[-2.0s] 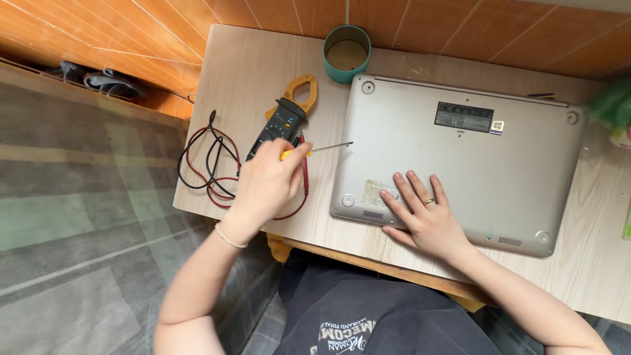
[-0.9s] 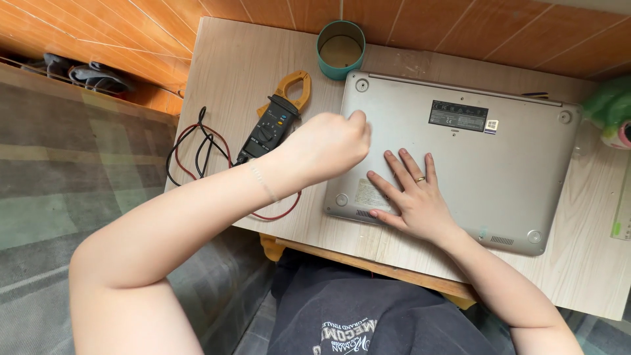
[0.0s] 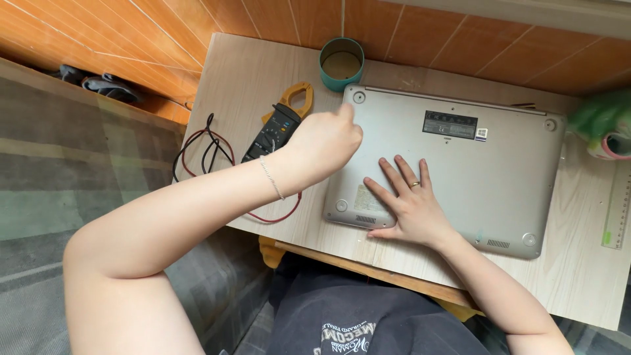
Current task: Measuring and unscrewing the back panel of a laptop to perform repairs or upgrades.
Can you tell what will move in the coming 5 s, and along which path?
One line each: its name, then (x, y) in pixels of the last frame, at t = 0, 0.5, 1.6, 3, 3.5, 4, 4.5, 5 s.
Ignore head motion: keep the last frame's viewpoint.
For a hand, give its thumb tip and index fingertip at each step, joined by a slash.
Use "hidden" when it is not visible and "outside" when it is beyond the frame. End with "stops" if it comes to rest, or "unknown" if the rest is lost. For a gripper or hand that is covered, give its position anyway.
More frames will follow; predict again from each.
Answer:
left hand: (344, 142)/(346, 136) (338, 125)/(337, 121) (351, 137)/(344, 132) (342, 136)/(337, 134) (342, 138)/(339, 131) (339, 133)/(337, 129) (338, 134)/(337, 131) (342, 134)/(345, 125)

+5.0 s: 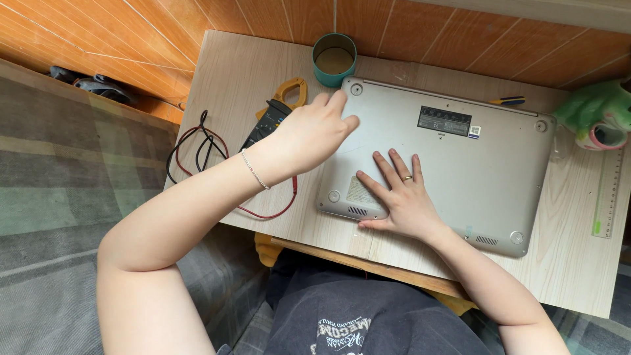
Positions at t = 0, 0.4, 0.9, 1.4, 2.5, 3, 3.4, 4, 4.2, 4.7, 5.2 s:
yellow-handled screwdriver: hidden (324, 136) (309, 129) (298, 172) (298, 171) (296, 159) (305, 93) (296, 198) (289, 212) (294, 210) (297, 208)
left hand: (333, 130)/(337, 122) (334, 128)/(310, 130) (314, 137)/(298, 132) (294, 182)/(293, 170) (295, 180)/(295, 168) (291, 166)/(290, 155) (300, 103)/(296, 92) (288, 206)/(288, 197) (279, 223)/(286, 213) (285, 222)/(290, 213) (286, 222)/(290, 214)

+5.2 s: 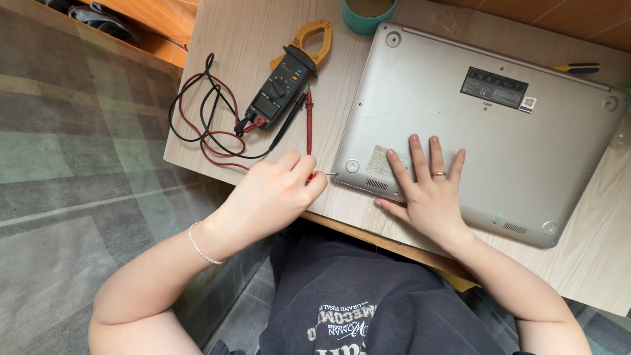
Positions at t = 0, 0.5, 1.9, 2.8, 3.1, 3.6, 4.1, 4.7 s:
yellow-handled screwdriver: (315, 176) hidden (361, 54) (335, 153) (340, 151) hidden hidden hidden
left hand: (302, 189)/(308, 181) (325, 195)/(321, 189) (347, 60)/(346, 47) (308, 157)/(311, 150) (313, 158)/(318, 149) (341, 173)/(343, 158) (351, 166)/(346, 159) (348, 152)/(345, 147)
right hand: (376, 201)/(390, 151) (375, 199)/(388, 153) (385, 184)/(397, 139) (384, 180)/(395, 133) stops

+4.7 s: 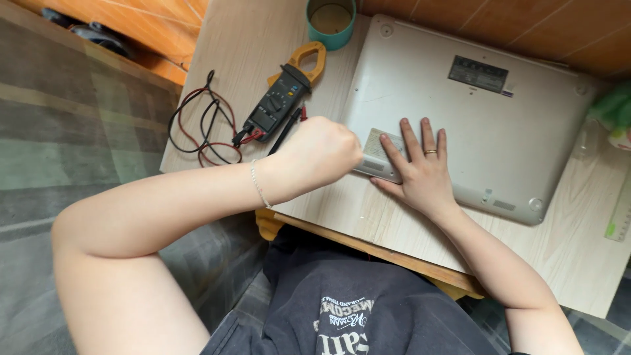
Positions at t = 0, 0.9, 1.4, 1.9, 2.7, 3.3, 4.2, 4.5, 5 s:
left hand: (341, 156)/(337, 151) (341, 158)/(337, 150) (332, 158)/(327, 156) (335, 153)/(331, 147) (337, 149)/(336, 142) (341, 157)/(342, 146) (337, 151)/(334, 144) (327, 155)/(331, 145) (303, 136)/(304, 120)

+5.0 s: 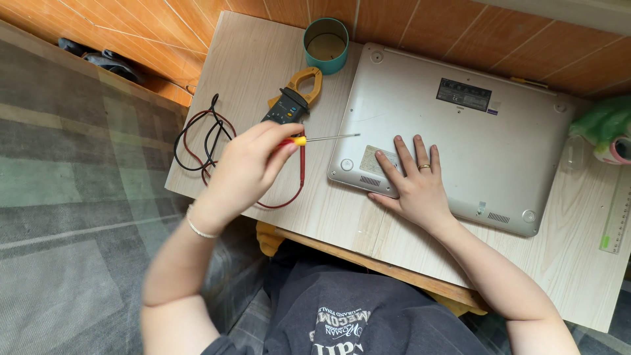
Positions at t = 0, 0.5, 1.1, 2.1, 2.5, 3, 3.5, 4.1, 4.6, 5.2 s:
yellow-handled screwdriver: (307, 140) (302, 205) (302, 203) (301, 203) (299, 202) (297, 197) (311, 70) (314, 125) (350, 151) (330, 177)
silver laptop: (453, 138) (453, 138) (453, 138) (453, 138) (453, 138) (453, 138) (453, 138) (453, 138) (449, 150) (422, 175)
left hand: (299, 155)/(300, 141) (299, 212)/(295, 201) (298, 210)/(296, 199) (298, 210)/(296, 199) (298, 209)/(296, 198) (295, 203)/(294, 192) (307, 82)/(305, 71) (317, 133)/(311, 121) (354, 162)/(349, 159) (331, 189)/(321, 179)
right hand: (371, 197)/(378, 154) (371, 196)/(378, 155) (370, 196)/(377, 155) (370, 198)/(377, 156) (370, 198)/(377, 156) (370, 197)/(378, 155) (371, 196)/(380, 153) (375, 196)/(387, 152) (547, 204)/(571, 192) (494, 234)/(528, 219)

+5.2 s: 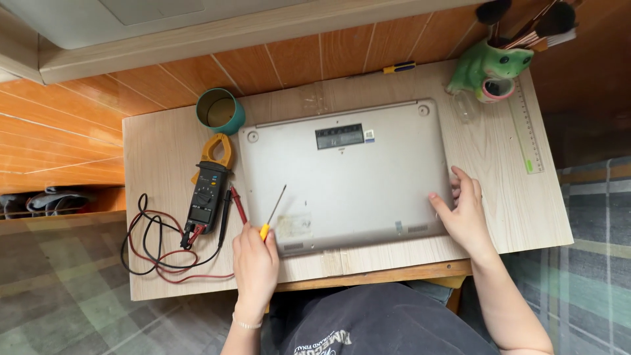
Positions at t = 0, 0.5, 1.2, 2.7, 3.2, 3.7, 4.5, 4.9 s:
yellow-handled screwdriver: (267, 224) (324, 174) (419, 91) hidden hidden hidden hidden hidden
silver laptop: (345, 178) (344, 181) (349, 173) (367, 173) stops
left hand: (273, 234)/(261, 229) (321, 186)/(314, 174) (410, 96)/(411, 86) (452, 99)/(446, 98) (497, 90)/(486, 85) (473, 79)/(472, 81) (472, 82)/(474, 79) (475, 84)/(478, 69)
right hand: (431, 196)/(452, 167) (435, 103)/(436, 97) (423, 112)/(439, 107) (429, 118)/(433, 117) (429, 114)/(446, 95) (430, 120)/(436, 118) (431, 113)/(440, 100) (430, 114)/(442, 97)

